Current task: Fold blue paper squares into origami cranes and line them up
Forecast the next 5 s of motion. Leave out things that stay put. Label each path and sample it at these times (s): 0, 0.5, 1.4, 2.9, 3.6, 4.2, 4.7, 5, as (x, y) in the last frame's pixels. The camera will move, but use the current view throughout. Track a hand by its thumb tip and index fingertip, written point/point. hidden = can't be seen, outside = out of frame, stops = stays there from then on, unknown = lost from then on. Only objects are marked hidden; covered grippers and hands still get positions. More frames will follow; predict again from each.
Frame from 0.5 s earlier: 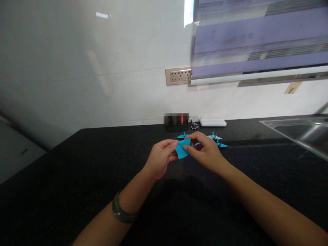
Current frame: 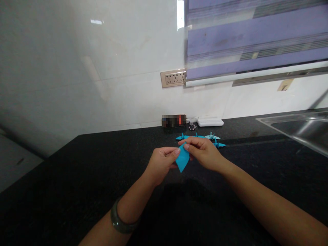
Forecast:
blue folded origami paper: (182, 158) (182, 159) (178, 144) (176, 152) (174, 150) (174, 150) (175, 153) (175, 153)
left hand: (182, 150)/(184, 151) (184, 154)/(185, 155) (171, 142)/(174, 138) (176, 155)/(177, 145) (178, 155)/(181, 147) (182, 156)/(182, 144) (182, 157)/(183, 146) (181, 157)/(184, 147)
right hand: (184, 146)/(179, 146) (184, 146)/(178, 145) (184, 142)/(186, 142) (180, 153)/(178, 153) (181, 146)/(180, 150) (178, 150)/(182, 155) (179, 149)/(184, 153) (179, 150)/(183, 152)

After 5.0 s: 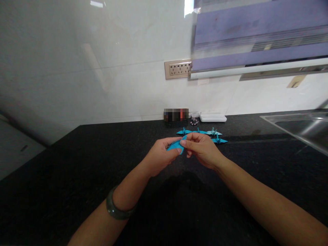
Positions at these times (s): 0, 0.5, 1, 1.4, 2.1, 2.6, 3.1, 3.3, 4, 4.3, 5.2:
left hand: (183, 149)/(186, 139) (184, 150)/(186, 141) (183, 147)/(183, 137) (184, 145)/(182, 145) (182, 145)/(179, 144) (179, 145)/(178, 142) (181, 145)/(181, 144) (181, 145)/(182, 144) (182, 145)/(183, 143) (183, 145)/(184, 142) (181, 151)/(183, 138)
right hand: (182, 142)/(185, 145) (183, 139)/(188, 146) (182, 144)/(185, 148) (182, 141)/(183, 142) (181, 143)/(183, 142) (187, 134)/(182, 137) (183, 138)/(181, 141) (183, 138)/(182, 141) (184, 138)/(181, 138) (185, 136)/(182, 140) (190, 131)/(191, 139)

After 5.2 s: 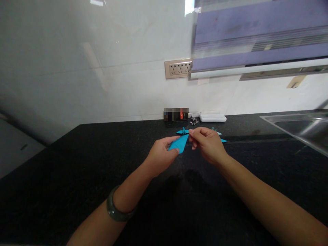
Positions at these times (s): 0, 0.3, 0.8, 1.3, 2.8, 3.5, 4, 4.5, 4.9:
blue folded origami paper: (179, 143) (176, 142) (173, 142) (175, 143) (179, 147) (180, 145) (180, 144) (179, 145) (182, 153)
left hand: (181, 151)/(183, 138) (179, 146)/(175, 131) (176, 138)/(175, 137) (179, 140)/(181, 140) (177, 138)/(179, 141) (179, 144)/(181, 141) (177, 140)/(178, 139) (176, 138)/(176, 141) (184, 146)/(181, 145)
right hand: (190, 131)/(191, 139) (185, 139)/(187, 142) (178, 145)/(181, 144) (183, 145)/(177, 139) (181, 140)/(181, 138) (185, 143)/(183, 144) (185, 136)/(183, 143) (181, 142)/(183, 145) (183, 144)/(182, 148)

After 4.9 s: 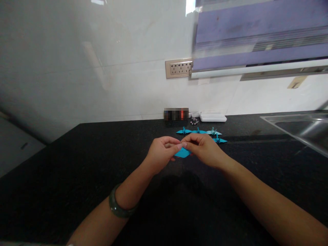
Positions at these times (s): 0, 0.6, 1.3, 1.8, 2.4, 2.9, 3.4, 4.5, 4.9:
blue folded origami paper: (182, 152) (179, 144) (180, 142) (181, 143) (181, 144) (181, 148) (182, 146) (181, 146) (185, 139)
left hand: (184, 146)/(181, 145) (181, 140)/(179, 139) (180, 139)/(179, 141) (182, 140)/(180, 143) (181, 140)/(180, 146) (182, 141)/(181, 147) (180, 140)/(181, 146) (181, 139)/(180, 147) (179, 141)/(178, 149)
right hand: (182, 143)/(182, 147) (182, 140)/(182, 141) (185, 135)/(182, 138) (186, 136)/(185, 143) (187, 135)/(186, 141) (180, 140)/(181, 142) (187, 132)/(185, 144) (183, 137)/(187, 146) (191, 130)/(195, 139)

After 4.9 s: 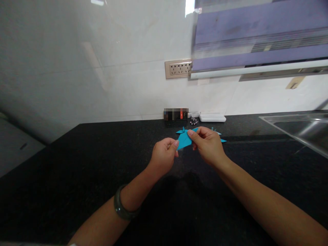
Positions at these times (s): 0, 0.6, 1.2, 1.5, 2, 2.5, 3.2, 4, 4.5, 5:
blue folded origami paper: (185, 139) (182, 143) (186, 138) (188, 143) (185, 136) (185, 133) (179, 144) (174, 141) (176, 143) (175, 140)
left hand: (179, 142)/(178, 149) (185, 146)/(183, 156) (186, 148)/(185, 155) (190, 150)/(188, 158) (183, 142)/(183, 153) (181, 139)/(186, 145) (180, 141)/(182, 144) (178, 139)/(180, 145) (173, 136)/(178, 141) (173, 135)/(176, 139)
right hand: (191, 130)/(195, 139) (184, 136)/(190, 145) (179, 143)/(184, 145) (189, 132)/(187, 138) (190, 133)/(182, 135) (188, 135)/(189, 137) (183, 139)/(181, 144) (181, 147)/(175, 137) (185, 142)/(180, 137) (181, 149)/(177, 133)

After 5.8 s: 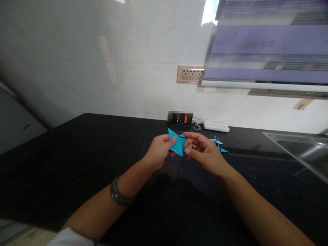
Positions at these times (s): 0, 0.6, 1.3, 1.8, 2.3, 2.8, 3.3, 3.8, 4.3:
blue folded origami paper: (177, 143) (179, 144) (180, 148) (183, 151) (183, 152) (186, 142) (184, 141) (186, 143) (184, 147)
left hand: (178, 136)/(178, 144) (179, 138)/(179, 144) (180, 140)/(183, 145) (184, 141)/(186, 146) (185, 142)/(187, 149) (190, 148)/(189, 141) (182, 147)/(189, 141) (181, 150)/(188, 146) (185, 147)/(187, 147)
right hand: (186, 151)/(183, 136) (188, 151)/(181, 144) (188, 152)/(180, 147) (187, 153)/(180, 148) (187, 152)/(180, 150) (190, 143)/(186, 143) stops

